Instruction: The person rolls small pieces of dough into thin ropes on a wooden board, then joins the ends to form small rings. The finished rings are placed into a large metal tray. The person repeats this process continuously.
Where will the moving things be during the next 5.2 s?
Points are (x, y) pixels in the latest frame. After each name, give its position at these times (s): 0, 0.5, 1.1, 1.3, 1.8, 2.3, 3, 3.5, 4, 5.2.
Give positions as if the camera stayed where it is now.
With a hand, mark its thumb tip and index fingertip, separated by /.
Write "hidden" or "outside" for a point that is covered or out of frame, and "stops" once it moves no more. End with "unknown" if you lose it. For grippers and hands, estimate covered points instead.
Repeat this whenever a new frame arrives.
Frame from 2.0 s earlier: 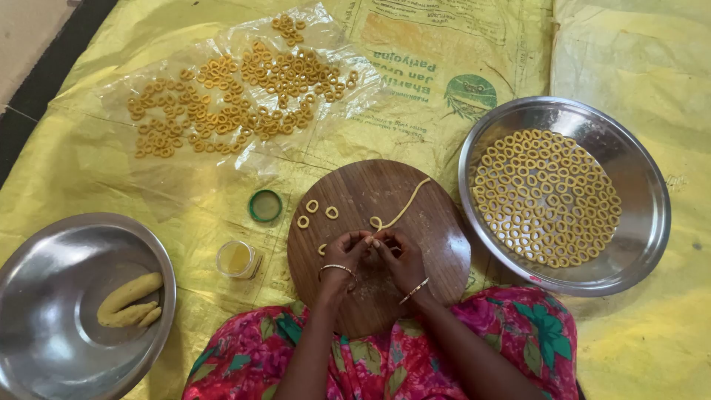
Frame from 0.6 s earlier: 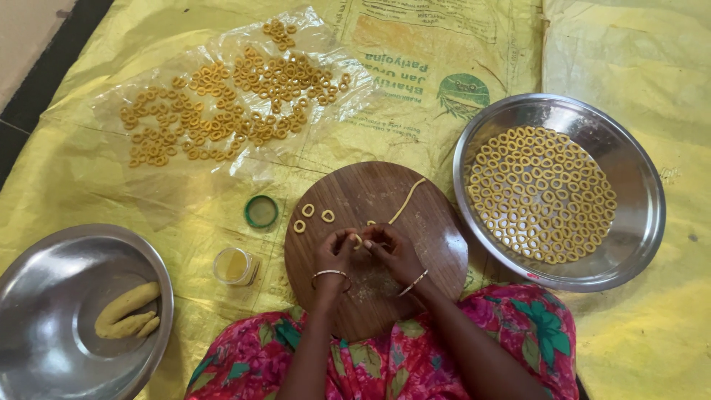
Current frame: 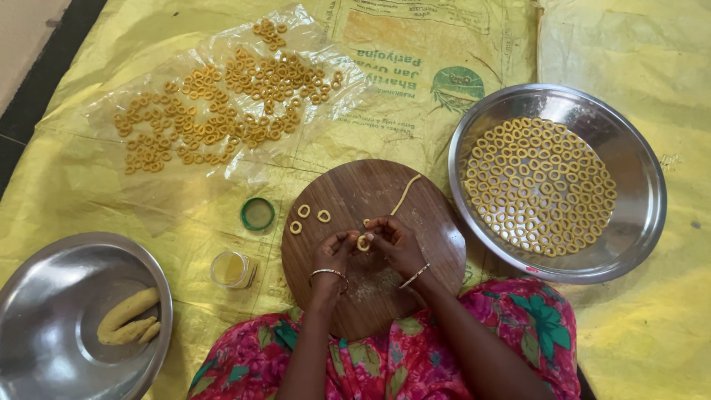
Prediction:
small dough ring: (363, 242) (362, 241) (348, 233) stops
small dough ring: hidden hidden hidden hidden hidden hidden hidden (373, 245) (350, 235) (371, 241)
left hand: (353, 236)/(357, 235) (358, 240)/(357, 236) (348, 236)/(347, 228) (344, 235)/(337, 220) (349, 236)/(358, 241) (361, 237)/(366, 236) (370, 239)/(368, 235) (373, 240)/(369, 237) (353, 233)/(349, 232) (365, 237)/(362, 227)
right hand: (371, 236)/(369, 226) (366, 236)/(365, 227) (378, 255)/(367, 243) (375, 250)/(373, 241) (362, 255)/(355, 245) (387, 242)/(385, 238) (377, 242)/(378, 238) (377, 244)/(375, 233) (374, 246)/(373, 236) (378, 235)/(374, 230)

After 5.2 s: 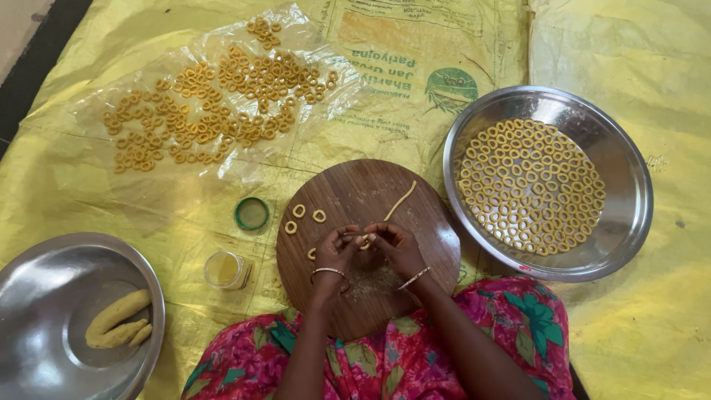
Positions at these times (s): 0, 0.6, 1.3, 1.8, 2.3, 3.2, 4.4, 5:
thin dough rope: (398, 203) (398, 203) (392, 208) (396, 204) (377, 222) (384, 223) (391, 218) (391, 218)
small dough ring: (364, 242) (364, 242) (342, 230) (351, 218) stops
left hand: (359, 238)/(356, 228) (356, 238)/(356, 231) (338, 229)/(336, 224) (345, 230)/(340, 215) (356, 237)/(363, 237) (364, 240)/(364, 236) (354, 235)/(357, 234) (361, 240)/(362, 237)
right hand: (372, 236)/(368, 231) (372, 237)/(369, 229) (374, 247)/(369, 236) (367, 252)/(367, 241) (366, 264)/(365, 255) (386, 242)/(377, 231) (365, 244)/(366, 235) (372, 239)/(369, 236)

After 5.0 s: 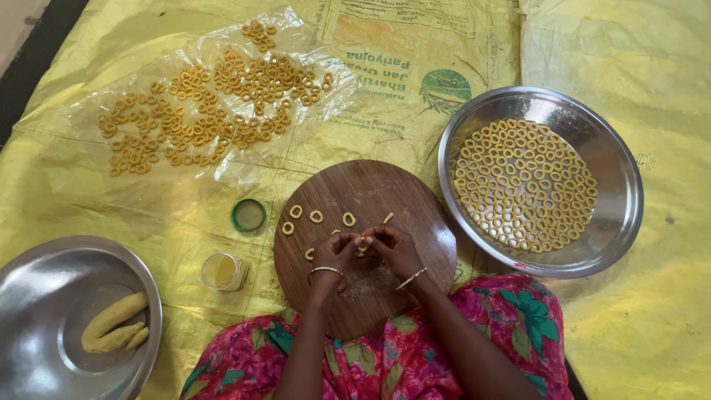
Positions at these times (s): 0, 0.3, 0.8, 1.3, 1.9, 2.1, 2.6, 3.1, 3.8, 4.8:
thin dough rope: (388, 218) (388, 218) (379, 230) (382, 223) (374, 229) (365, 243) (364, 238) (370, 235) (377, 233) hidden
small dough ring: (362, 246) (362, 244) (321, 238) (317, 238) (312, 228) stops
small dough ring: hidden hidden hidden hidden hidden hidden hidden (366, 246) (353, 240) (368, 241)
left hand: (358, 240)/(359, 237) (352, 237)/(355, 233) (319, 232)/(317, 229) (311, 229)/(310, 227) (349, 238)/(359, 241) (351, 238)/(353, 238) (358, 236)/(362, 232) (366, 239)/(362, 234) (350, 234)/(351, 230) (363, 240)/(364, 238)
right hand: (369, 238)/(366, 235) (369, 239)/(368, 235) (376, 242)/(373, 232) (368, 251)/(367, 244) (369, 257)/(366, 247) (380, 246)/(377, 240) (374, 241)/(372, 235) (385, 246)/(371, 227) (381, 237)/(380, 229) (372, 239)/(372, 231)

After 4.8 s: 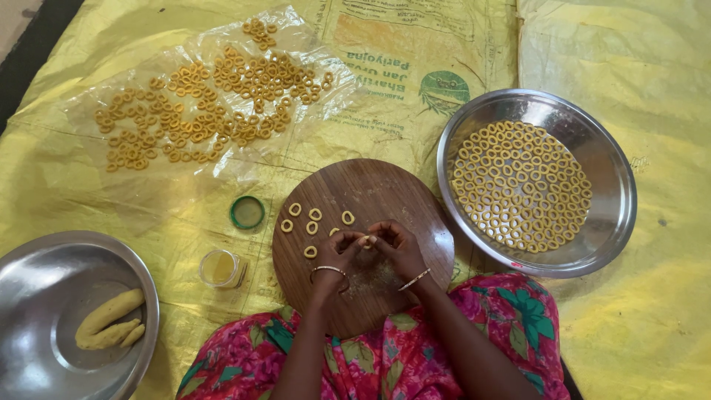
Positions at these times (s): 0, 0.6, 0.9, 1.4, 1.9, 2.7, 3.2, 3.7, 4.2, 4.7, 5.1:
thin dough rope: hidden hidden hidden hidden hidden hidden hidden (372, 239) (390, 235) stops
small dough ring: (368, 241) (367, 244) (366, 244) (366, 243) (366, 241) (365, 242) (366, 238) (305, 232) (296, 247) stops
left hand: (363, 240)/(363, 237) (361, 240)/(362, 236) (360, 240)/(360, 235) (357, 238)/(360, 236) (359, 239)/(359, 233) (360, 240)/(359, 235) (359, 240)/(359, 231) (314, 229)/(312, 223) (293, 243)/(289, 243) (292, 245)/(290, 242) (289, 239)/(275, 233)
right hand: (372, 239)/(371, 231) (371, 241)/(370, 231) (371, 240)/(370, 231) (373, 239)/(372, 229) (373, 237)/(372, 227) (370, 241)/(369, 232) (380, 234)/(374, 228) (378, 239)/(377, 231) (395, 229)/(392, 221) (409, 248)/(403, 227) (372, 258)/(375, 224)

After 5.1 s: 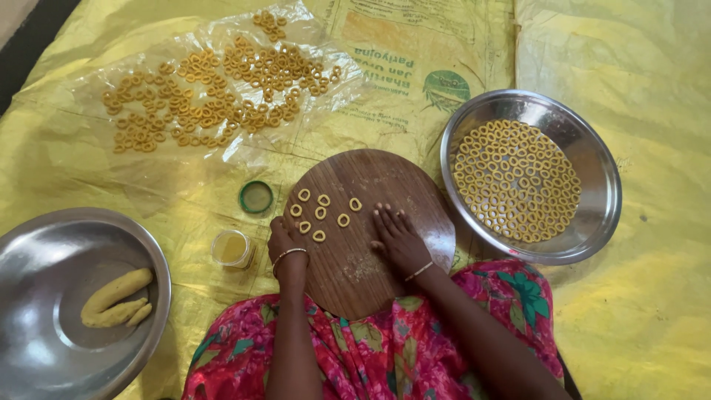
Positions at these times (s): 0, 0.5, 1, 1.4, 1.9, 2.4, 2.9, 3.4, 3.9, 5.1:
thin dough rope: (393, 220) (395, 218) (395, 225) (383, 225) (368, 226) (363, 223) (363, 221) (360, 225) stops
left hand: (294, 222)/(279, 216) (301, 217)/(280, 207) (322, 221)/(301, 205) (346, 227)/(336, 216) (360, 232)/(367, 229) (353, 222)/(352, 218) (354, 219)/(350, 216) (351, 218)/(351, 217) (356, 220)/(357, 217) (355, 224)/(356, 221)
right hand: (373, 243)/(377, 210) (367, 257)/(370, 222) (360, 261)/(365, 224) (383, 258)/(373, 238) (382, 237)/(382, 225) (379, 226)/(380, 212) (375, 217)/(375, 213) (370, 219)/(369, 213) (369, 221)/(363, 216) (371, 226)/(369, 218)

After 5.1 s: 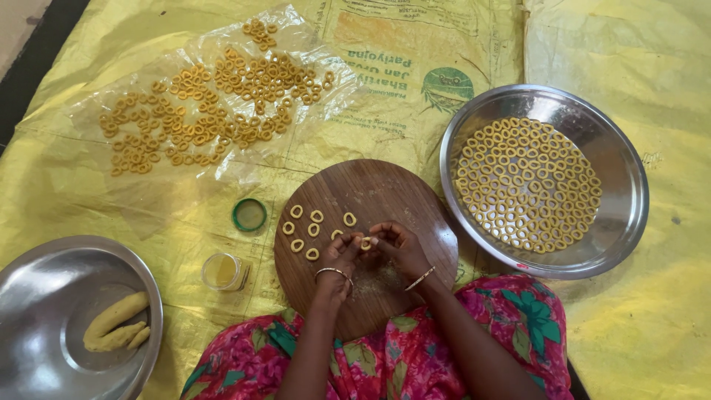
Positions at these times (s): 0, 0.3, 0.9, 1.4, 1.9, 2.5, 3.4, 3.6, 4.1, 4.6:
thin dough rope: (366, 243) (367, 242) (368, 240) (365, 236) (395, 224) (480, 191) hidden hidden hidden hidden
left hand: (358, 238)/(360, 235) (362, 238)/(363, 235) (360, 238)/(358, 231) (358, 235)/(357, 229) (377, 245)/(363, 223) (471, 220)/(437, 193) (421, 206)/(427, 210) (423, 207)/(430, 210) (424, 211)/(430, 213) (379, 210)/(376, 200)
right hand: (374, 241)/(373, 232) (375, 240)/(374, 231) (377, 237)/(374, 228) (382, 232)/(377, 225) (400, 230)/(403, 221) (472, 191)/(475, 188) (463, 182)/(468, 181) (463, 182)/(467, 180) (470, 180)/(467, 179) (469, 176)/(470, 174)

